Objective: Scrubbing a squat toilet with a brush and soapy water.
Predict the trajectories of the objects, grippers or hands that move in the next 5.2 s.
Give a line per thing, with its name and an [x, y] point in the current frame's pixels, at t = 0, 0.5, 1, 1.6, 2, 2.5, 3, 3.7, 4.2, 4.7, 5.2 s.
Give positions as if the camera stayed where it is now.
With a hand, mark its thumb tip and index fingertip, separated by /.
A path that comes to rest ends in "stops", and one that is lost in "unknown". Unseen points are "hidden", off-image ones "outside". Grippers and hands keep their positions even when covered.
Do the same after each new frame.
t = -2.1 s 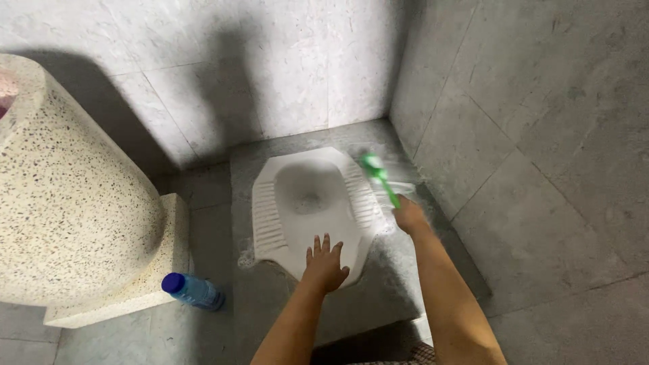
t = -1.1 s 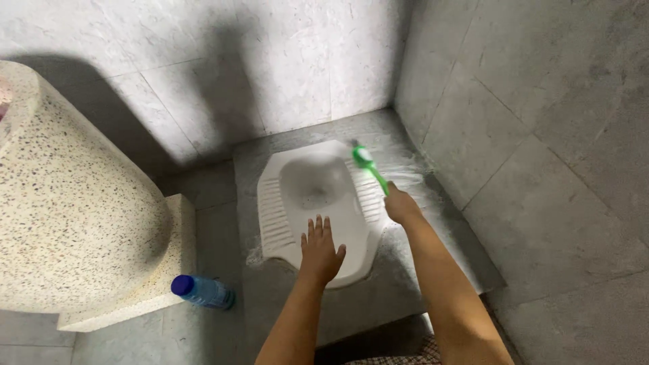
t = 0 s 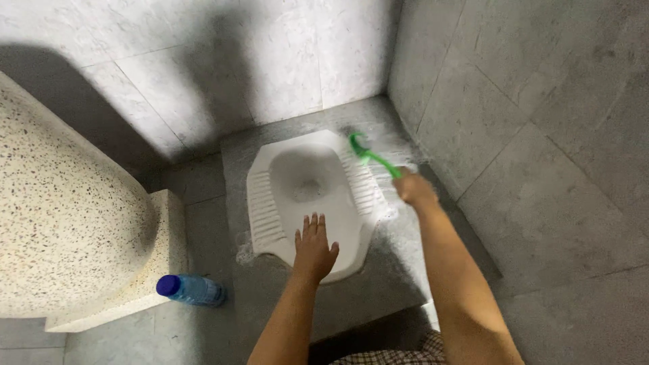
green toilet brush: [377, 158] [398, 147] [416, 145] [423, 159] [415, 182] [399, 212] [405, 218] [437, 185] [419, 187] stops
left hand: [334, 245]/[319, 217] [334, 244]/[318, 216] [332, 243]/[315, 215] [339, 239]/[322, 211] [362, 232]/[346, 200] [372, 241]/[357, 209] [357, 244]/[341, 209] [349, 241]/[333, 209] [354, 241]/[341, 210] stops
right hand: [395, 182]/[397, 167] [409, 172]/[413, 173] [414, 175]/[420, 178] [432, 195]/[442, 188] [442, 210]/[448, 214] [431, 239]/[435, 232] [433, 252]/[438, 247] [450, 219]/[457, 213] [438, 217]/[442, 214] [432, 226]/[432, 206] [443, 215]/[443, 206]

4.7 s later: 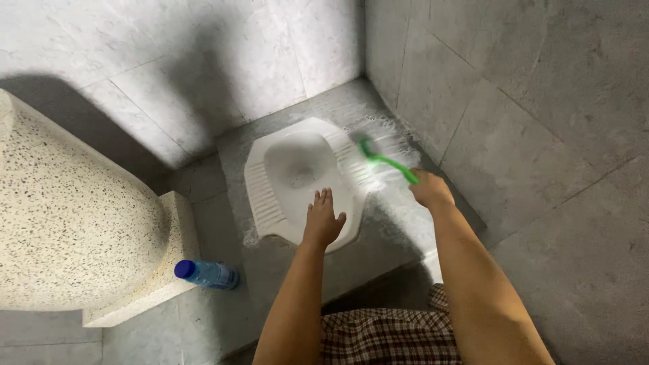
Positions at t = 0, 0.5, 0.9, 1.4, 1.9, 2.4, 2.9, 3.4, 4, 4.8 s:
green toilet brush: [388, 161] [389, 158] [364, 167] [377, 153] [395, 144] [394, 142] [378, 145] [368, 147] [352, 153] [372, 143]
right hand: [408, 190]/[407, 172] [417, 179]/[417, 172] [396, 186]/[390, 168] [396, 178]/[398, 159] [410, 174]/[414, 153] [413, 172]/[416, 155] [400, 173]/[404, 158] [395, 175]/[397, 162] [383, 174]/[384, 163] [402, 161]/[404, 150]

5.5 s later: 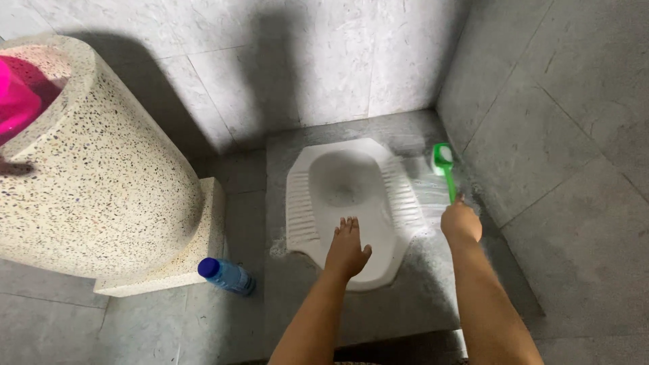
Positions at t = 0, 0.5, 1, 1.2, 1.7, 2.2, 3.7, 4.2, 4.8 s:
green toilet brush: [447, 172] [457, 174] [418, 169] [444, 172] [431, 172] [392, 172] [458, 173] [419, 169] [411, 168]
right hand: [452, 206]/[464, 196] [459, 211]/[467, 207] [426, 202]/[434, 188] [444, 204]/[458, 196] [441, 202]/[449, 196] [407, 202]/[413, 193] [456, 211]/[460, 210] [433, 207]/[438, 196] [431, 200]/[440, 193]

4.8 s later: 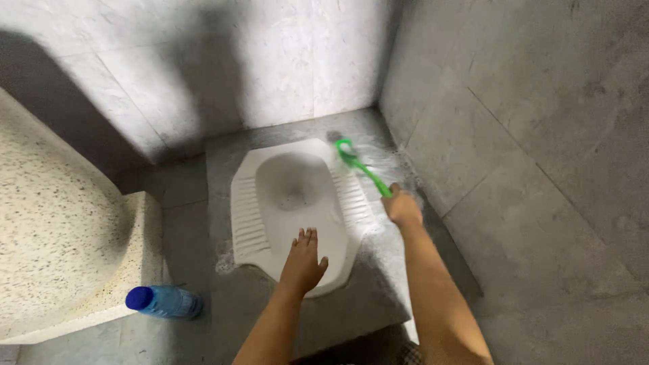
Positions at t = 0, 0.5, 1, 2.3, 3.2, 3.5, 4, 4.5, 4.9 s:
green toilet brush: [363, 167] [338, 177] [382, 171] [347, 172] [384, 176] [352, 182] [374, 177] [394, 174] [400, 175]
right hand: [384, 197]/[392, 190] [362, 210]/[363, 200] [394, 206]/[406, 188] [362, 199]/[365, 188] [403, 205]/[404, 188] [374, 211]/[378, 198] [398, 207]/[400, 194] [407, 203]/[415, 197] [413, 205]/[417, 200]

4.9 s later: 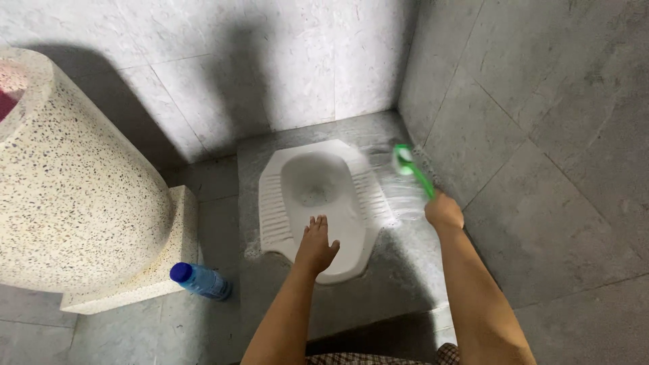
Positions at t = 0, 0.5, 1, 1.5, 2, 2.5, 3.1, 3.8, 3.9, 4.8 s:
green toilet brush: [416, 170] [388, 178] [376, 178] [409, 172] [393, 175] [398, 171] [390, 171] [381, 176] [405, 172] [412, 162]
right hand: [429, 200]/[433, 196] [416, 199]/[421, 193] [403, 199]/[408, 194] [424, 197]/[430, 196] [415, 200]/[419, 193] [411, 198]/[419, 195] [406, 198]/[413, 190] [406, 200]/[409, 194] [420, 198]/[430, 199] [421, 193]/[429, 190]

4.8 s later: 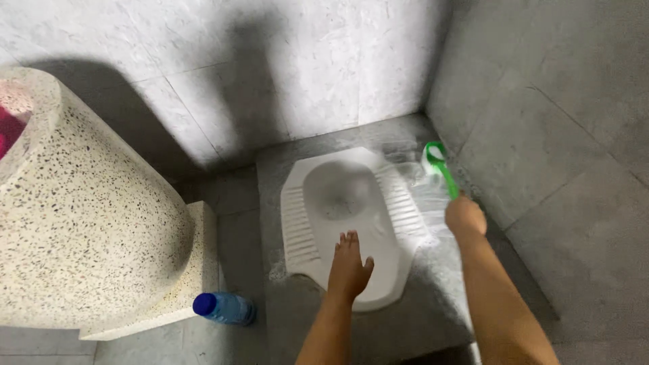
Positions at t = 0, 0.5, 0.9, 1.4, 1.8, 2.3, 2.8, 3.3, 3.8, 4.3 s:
green toilet brush: [444, 170] [395, 159] [402, 176] [437, 151] [412, 129] [287, 162] [297, 151] [285, 235] [312, 281] [329, 252]
left hand: [370, 257]/[352, 231] [369, 259]/[352, 232] [372, 259]/[355, 232] [333, 228]/[321, 209] [317, 209]/[308, 187] [302, 218]/[287, 197] [287, 245]/[268, 224] [291, 255]/[272, 229] [289, 280]/[269, 251] [308, 278]/[283, 247]
right hand: [455, 204]/[463, 200] [416, 187]/[421, 177] [421, 210]/[428, 194] [447, 184]/[456, 172] [415, 154]/[425, 148] [306, 183]/[308, 174] [313, 178]/[316, 169] [314, 256]/[314, 240] [347, 295]/[340, 272] [363, 279]/[365, 261]

